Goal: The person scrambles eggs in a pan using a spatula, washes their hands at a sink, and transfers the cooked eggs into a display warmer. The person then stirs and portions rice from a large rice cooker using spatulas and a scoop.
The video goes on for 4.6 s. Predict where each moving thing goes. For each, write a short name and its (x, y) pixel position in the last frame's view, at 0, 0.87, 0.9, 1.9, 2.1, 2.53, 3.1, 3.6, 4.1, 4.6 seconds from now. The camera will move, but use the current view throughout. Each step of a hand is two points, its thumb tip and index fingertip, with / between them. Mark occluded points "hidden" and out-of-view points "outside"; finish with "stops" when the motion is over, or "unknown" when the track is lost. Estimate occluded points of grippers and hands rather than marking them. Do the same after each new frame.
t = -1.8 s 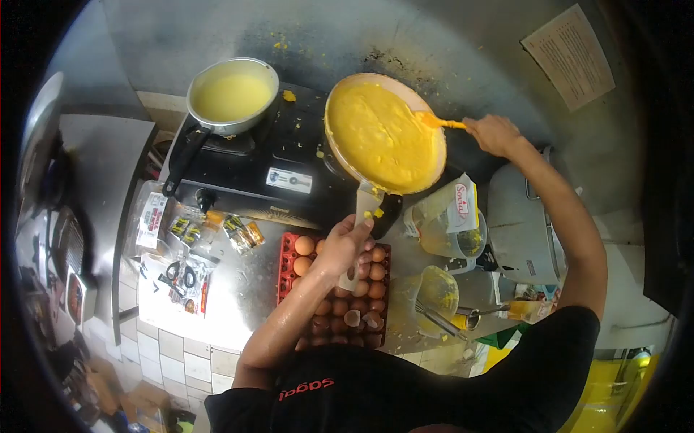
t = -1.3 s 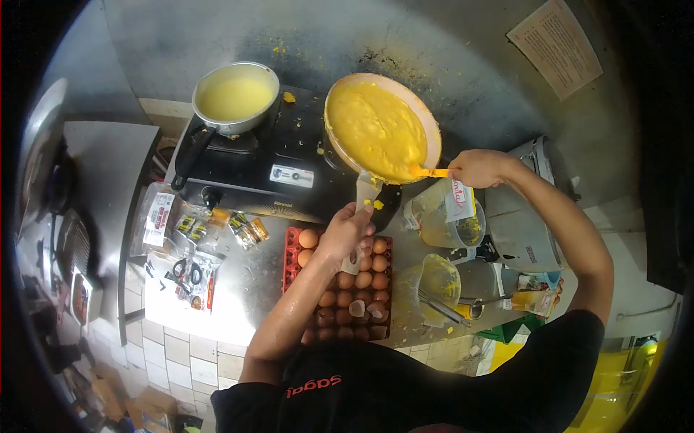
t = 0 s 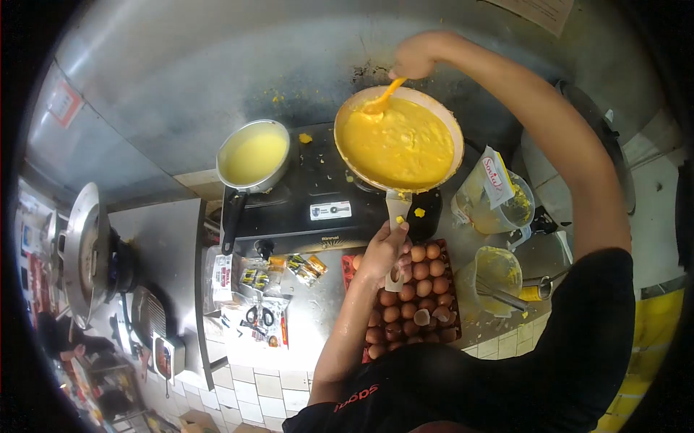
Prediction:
frying pan with scrambled eggs: (398, 140) (413, 137) (413, 137) (404, 141) (402, 139) (400, 134) (403, 134) (399, 145) (391, 156) (387, 152)
orange spatula: (390, 91) (448, 120) (450, 122) (470, 99) (436, 102) (386, 111) (416, 112) (470, 176) (498, 171) (466, 203)
right hand: (400, 80)/(417, 76) (486, 136)/(472, 118) (491, 140)/(476, 122) (507, 106)/(501, 100) (459, 112)/(458, 109) (415, 113)/(403, 105) (435, 100)/(428, 92) (514, 191)/(493, 169) (533, 188)/(527, 181) (505, 232)/(503, 214)

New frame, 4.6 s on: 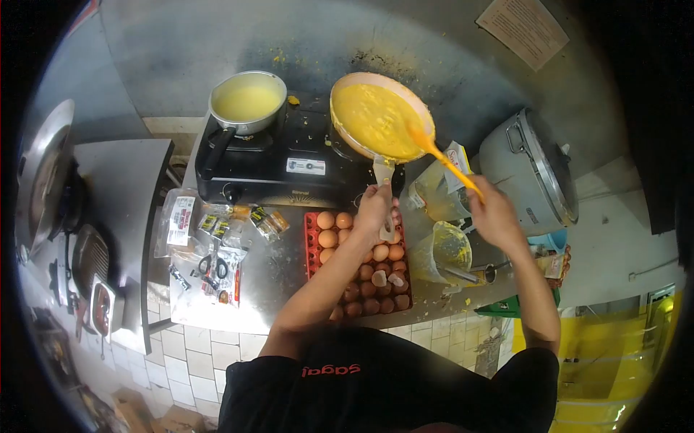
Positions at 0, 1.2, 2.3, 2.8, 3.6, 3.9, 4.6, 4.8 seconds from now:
frying pan with scrambled eggs: (382, 117) (493, 242) hidden hidden hidden hidden hidden hidden
orange spatula: (446, 161) (462, 280) hidden hidden hidden hidden hidden hidden
left hand: (388, 182)/(388, 191) (390, 371)/(393, 342) (566, 426)/outside unknown
right hand: (473, 192)/(471, 179) (478, 419)/(475, 412) outside unknown

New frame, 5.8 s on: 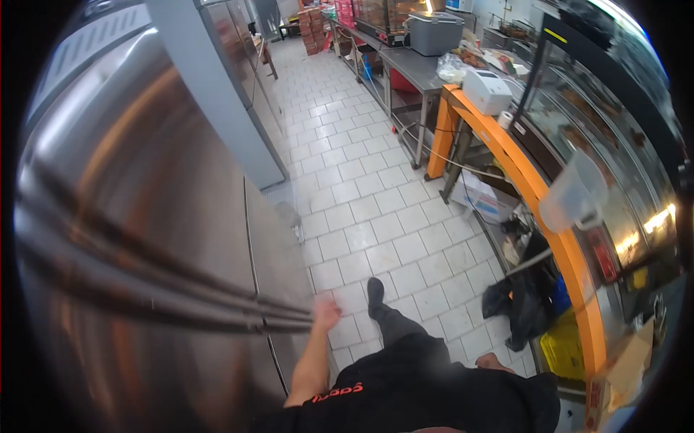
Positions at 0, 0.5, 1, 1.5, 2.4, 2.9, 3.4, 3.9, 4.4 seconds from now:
silver rice cooker lid: hidden hidden hidden hidden (245, 17) (234, 27) (230, 28) (202, 42) (205, 41)
left hand: (351, 307)/(347, 304) (311, 171)/(304, 173) (309, 102)/(307, 109) (303, 83)/(303, 87) (279, 24)/(278, 26) (241, 27)/(238, 26) (237, 25)/(235, 23) (209, 27)/(206, 27) (216, 30)/(214, 33)
right hand: (475, 368)/(477, 370) (359, 121)/(359, 123) (381, 122)/(389, 128) (321, 48)/(323, 50) (306, 37)/(308, 39) (296, 38)/(297, 39) (272, 36)/(273, 37) (249, 38)/(249, 39) (244, 37)/(243, 38)

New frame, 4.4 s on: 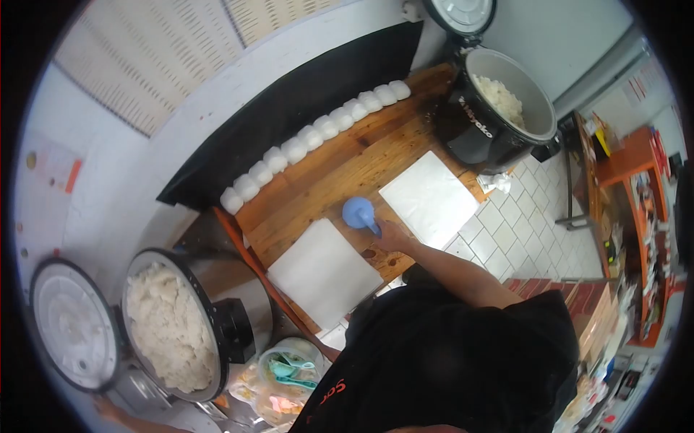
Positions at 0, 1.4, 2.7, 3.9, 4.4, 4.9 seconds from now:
silver rice cooker lid: (74, 325) (167, 313) stops
blue plastic scoop: (360, 214) hidden (497, 102) (500, 143) (506, 97) (509, 72)
teal rice paddle: hidden (504, 119) (559, 97) (557, 117) (550, 87) (542, 85)
round portion of rice: hidden hidden hidden hidden (538, 93) (537, 65)

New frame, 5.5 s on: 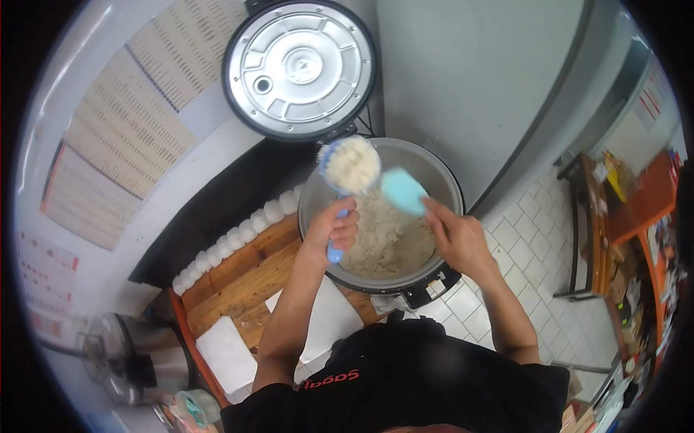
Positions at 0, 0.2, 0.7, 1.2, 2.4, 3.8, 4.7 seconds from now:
blue plastic scoop: (347, 179) (323, 176) (285, 308) (264, 295) (377, 242) (380, 199) (340, 170)
teal rice paddle: (406, 193) (384, 162) (268, 302) (424, 192) (451, 211) (428, 186) (426, 199)
round portion of rice: (352, 165) (327, 160) (293, 303) (313, 312) stops
round portion of rice: hidden hidden hidden hidden hidden (388, 198) (351, 153)
left hand: (347, 196)/(346, 208) (332, 198)/(334, 208) (285, 317)/(294, 318) (282, 311)/(263, 305) (354, 249)/(347, 244) (373, 214)/(354, 218) (341, 196)/(333, 210)
right hand: (429, 215)/(427, 197) (406, 205)/(404, 184) (293, 309)/(285, 295) (433, 226)/(434, 199) (452, 236)/(463, 213) (455, 213)/(451, 188) (460, 209)/(448, 198)

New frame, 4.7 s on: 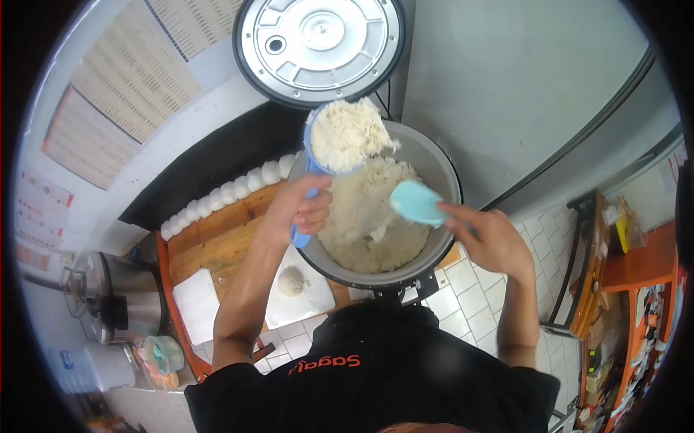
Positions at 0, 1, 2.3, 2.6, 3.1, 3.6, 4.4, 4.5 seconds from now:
blue plastic scoop: (331, 152) (336, 179) (331, 184) (281, 207) (189, 288) (178, 310) (187, 311) (187, 310)
teal rice paddle: (419, 204) (411, 125) (415, 145) (431, 178) (438, 231) (289, 232) (337, 216) (341, 215)
round portion of rice: (347, 135) (343, 160) (332, 170) (278, 197) (181, 285) hidden hidden hidden
left hand: (326, 180)/(314, 194) (334, 209)/(331, 219) (325, 211)/(330, 222) (280, 238)/(293, 238) (194, 305)/(204, 302) (182, 322)/(180, 321) (191, 320)/(184, 318) (192, 320)/(185, 318)
right hand: (452, 224)/(443, 208) (435, 176)/(430, 147) (455, 175)/(439, 158) (461, 201)/(456, 180) (463, 258)/(465, 235) (295, 268)/(310, 241) (343, 250)/(359, 226) (348, 251)/(365, 229)

